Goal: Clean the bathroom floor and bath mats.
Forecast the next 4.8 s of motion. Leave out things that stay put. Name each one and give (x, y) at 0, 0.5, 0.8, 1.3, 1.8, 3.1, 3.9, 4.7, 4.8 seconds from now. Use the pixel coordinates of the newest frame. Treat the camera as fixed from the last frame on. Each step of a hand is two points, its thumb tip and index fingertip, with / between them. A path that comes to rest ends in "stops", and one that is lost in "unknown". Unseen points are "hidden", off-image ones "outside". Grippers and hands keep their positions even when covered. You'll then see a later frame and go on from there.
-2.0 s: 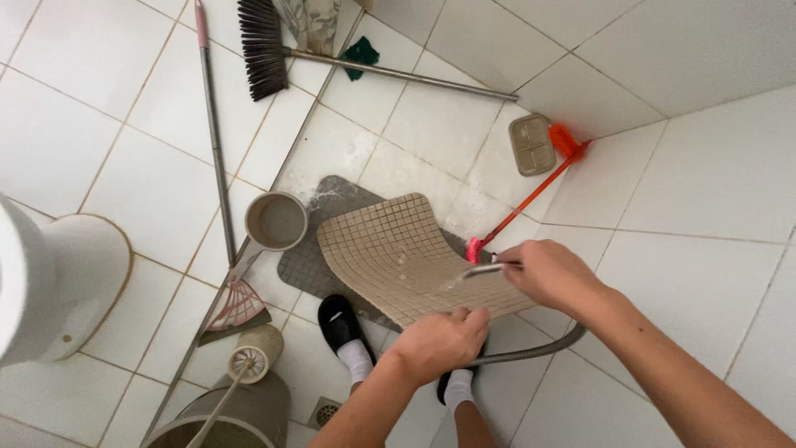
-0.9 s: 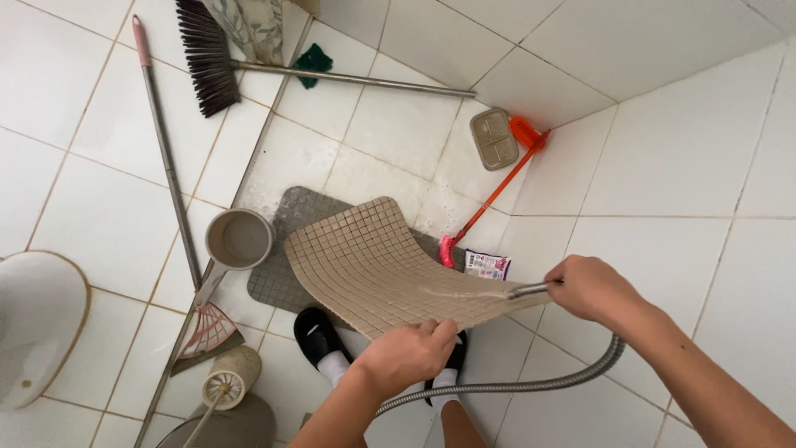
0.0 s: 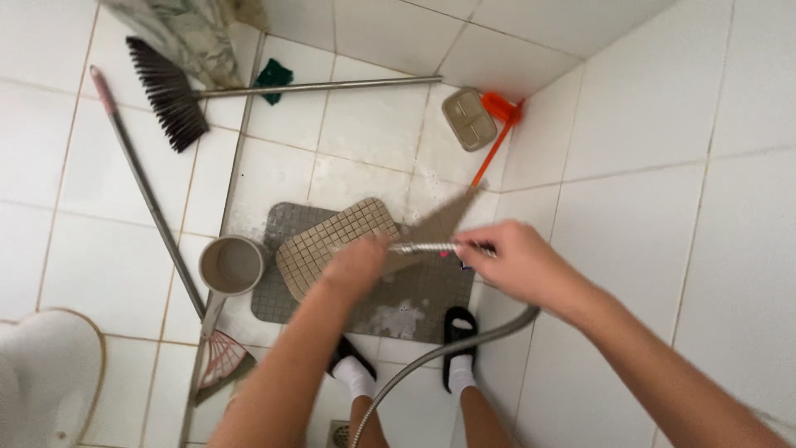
beige rubber bath mat: (354, 236) (359, 179) (281, 136) (228, 107) (241, 131) (358, 197) (314, 233) (375, 245) (379, 252)
metal shower hose: (466, 343) (497, 293) (459, 271) (416, 276) (412, 282) (492, 280) (586, 288) (520, 318) (525, 315)
left hand: (371, 261)/(376, 244) (329, 150)/(311, 149) (230, 93)/(194, 92) outside (158, 41)/(122, 39) (319, 162)/(307, 145) (395, 207)/(401, 175) (430, 288)/(430, 261) (443, 281)/(442, 255)
right hand: (462, 252)/(458, 242) (457, 93)/(451, 99) (428, 55)/(418, 62) (356, 55)/(346, 56) (348, 44)/(338, 55) (487, 137)/(472, 129) (532, 79)/(533, 76) (478, 186)/(476, 174) (512, 171)/(518, 162)

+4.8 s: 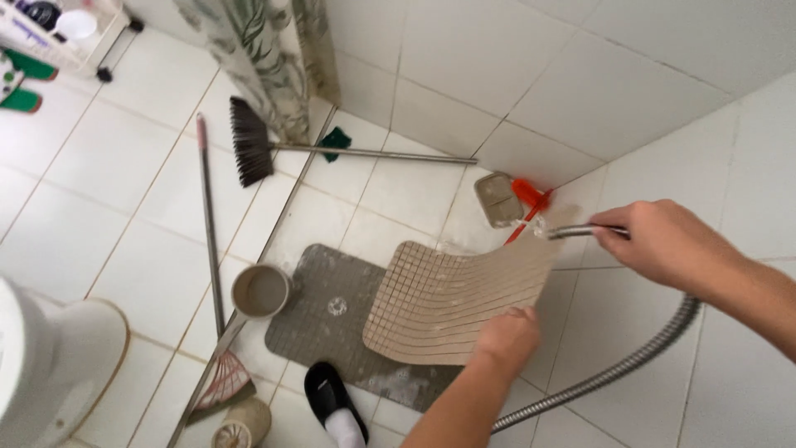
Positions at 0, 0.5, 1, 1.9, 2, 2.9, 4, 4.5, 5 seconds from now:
beige rubber bath mat: (458, 296) (454, 306) (445, 308) (410, 301) (405, 301) (379, 306) outside outside outside
metal shower hose: (609, 373) (618, 377) (595, 381) (542, 362) (541, 366) (413, 377) outside outside outside
left hand: (517, 333)/(518, 309) (502, 366)/(509, 327) (498, 341)/(502, 306) (453, 304)/(453, 290) (450, 305)/(451, 290) (369, 288)/(363, 275) outside outside outside
right hand: (604, 239)/(607, 233) (627, 247)/(630, 247) (570, 278)/(573, 277) (512, 256)/(514, 254) (514, 265)/(516, 262) (416, 276)/(416, 272) outside outside outside

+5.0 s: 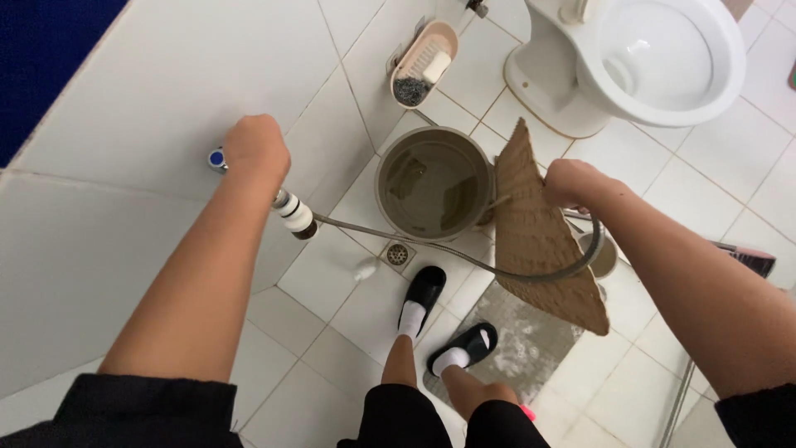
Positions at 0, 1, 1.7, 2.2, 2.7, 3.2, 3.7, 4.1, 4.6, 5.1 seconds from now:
beige rubber bath mat: (537, 236) (543, 232) (554, 244) (577, 285) (582, 291) (596, 302) (587, 304) (587, 292) (624, 295) (753, 356)
metal shower hose: (466, 259) (478, 257) (423, 240) (441, 258) (434, 264) (361, 203) (388, 124) (404, 113) (517, 112) (517, 112)
chrome faucet handle: (249, 147) (275, 143) (213, 116) (213, 116) (213, 116) (213, 116) (213, 116) (213, 116) hidden hidden
left hand: (272, 151)/(268, 145) (289, 146)/(289, 133) (572, 338)/(555, 316) (582, 402)/(562, 374) (541, 239)/(512, 244) (422, 118)/(422, 110) outside (459, 166)/(456, 150) (485, 180)/(481, 176) (757, 316)/(762, 318)
right hand: (557, 196)/(566, 203) (573, 196)/(581, 206) (591, 283)/(595, 294) (613, 310)/(610, 318) (639, 311)/(631, 314) (654, 337)/(644, 345) (646, 338)/(635, 343) (648, 332)/(635, 339) (695, 343)/(682, 350) (773, 403)/(776, 392)

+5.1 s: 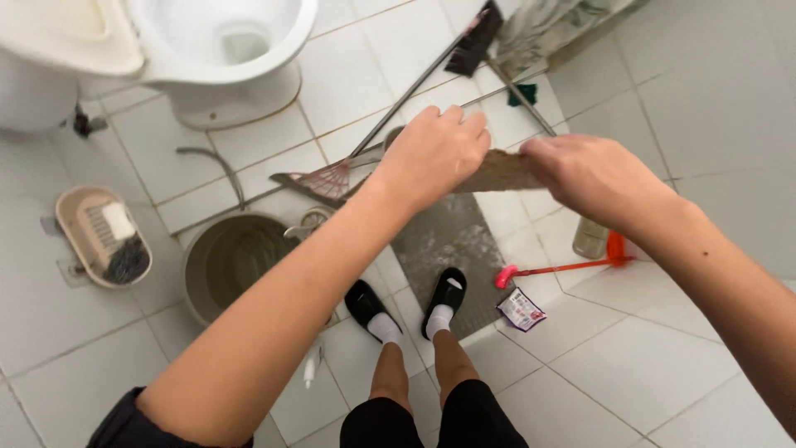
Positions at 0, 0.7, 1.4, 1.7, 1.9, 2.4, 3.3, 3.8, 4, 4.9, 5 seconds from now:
beige rubber bath mat: (498, 172) (586, 112) (673, 71) (684, 88) (687, 115) (705, 94) outside outside outside outside outside
black-bristled broom with metal handle: (504, 77) (504, 77) (504, 77) (504, 77) (504, 77) (504, 77) (504, 77) (504, 77) (504, 77) (570, 124) (573, 103)
left hand: (460, 153)/(464, 148) (552, 42)/(535, 44) outside (616, 14)/(602, 13) (628, 102)/(652, 46) (695, 35)/(679, 38) outside outside outside outside outside
right hand: (546, 176)/(538, 166) (714, 70)/(705, 58) (763, 81)/(752, 79) outside (761, 97)/(746, 84) (778, 36)/outside (648, 45)/(633, 33) (510, 99)/(504, 97) (505, 96)/(499, 98) (577, 157)/(578, 157) (573, 150)/(578, 155)

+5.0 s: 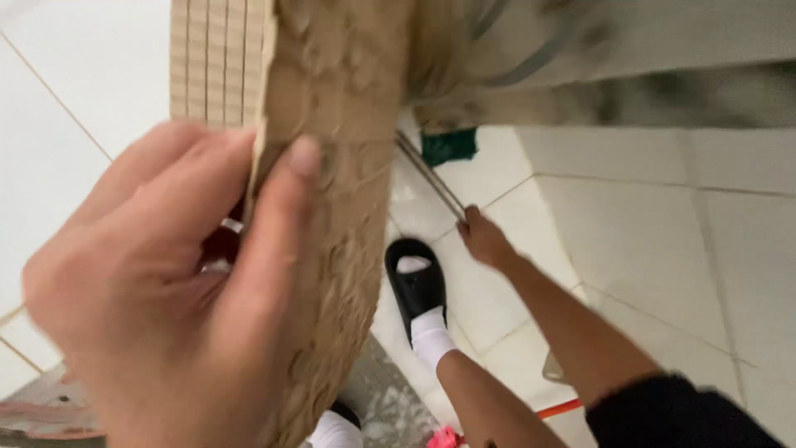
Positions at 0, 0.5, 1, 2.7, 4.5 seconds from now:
beige rubber bath mat: (323, 174) (414, 136) (715, 176) (711, 45) (502, 99)
black-bristled broom with metal handle: (433, 178) (556, 229) (632, 245) (619, 332) (619, 332)
pink floor squeegee with long handle: (37, 404) (37, 404) (37, 404) (37, 404) (87, 166)
left hand: (303, 157)/(294, 157) (398, 203)/(371, 212) (736, 273)/(722, 264) (653, 195)/(634, 193) (95, 190)/(50, 153)
right hand: (460, 226)/(468, 225) (558, 239)/(541, 212) (642, 261)/(637, 254) (640, 182)/(616, 160) outside

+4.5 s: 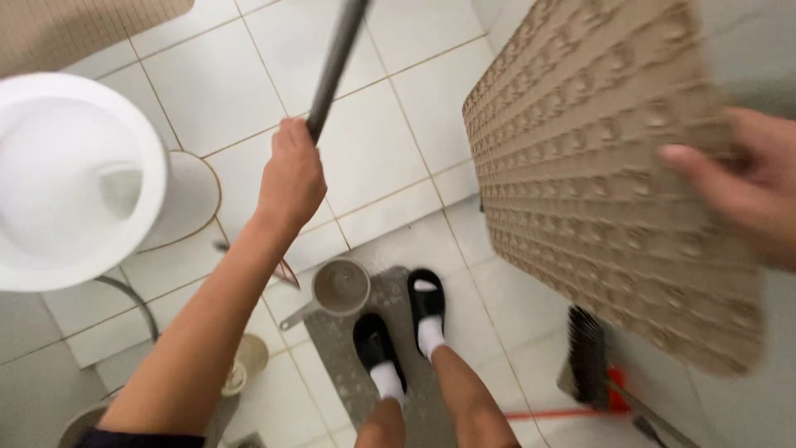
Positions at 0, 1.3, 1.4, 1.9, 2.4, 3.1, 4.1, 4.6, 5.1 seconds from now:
beige rubber bath mat: (597, 180) outside outside outside (253, 445) (54, 379) (139, 224) (206, 192) (298, 189)
pink floor squeegee with long handle: (311, 131) (631, 222) (622, 210) (684, 107) (478, 268) (342, 211) (361, 149) (465, 240) (440, 149)
left hand: (314, 149)/(303, 122) outside/(723, 400) outside/(721, 381) (425, 390)/(440, 361) outside outside (110, 262)/(111, 262) (148, 236)/(146, 240) (214, 237)/(207, 230)
right hand: (719, 148)/(719, 138) (712, 297)/(724, 273) (701, 290)/(705, 269) outside/(794, 330) (450, 342)/(460, 376) (361, 255)/(370, 236) (396, 209)/(397, 183) (519, 340)/(526, 319) (477, 204)/(476, 183)

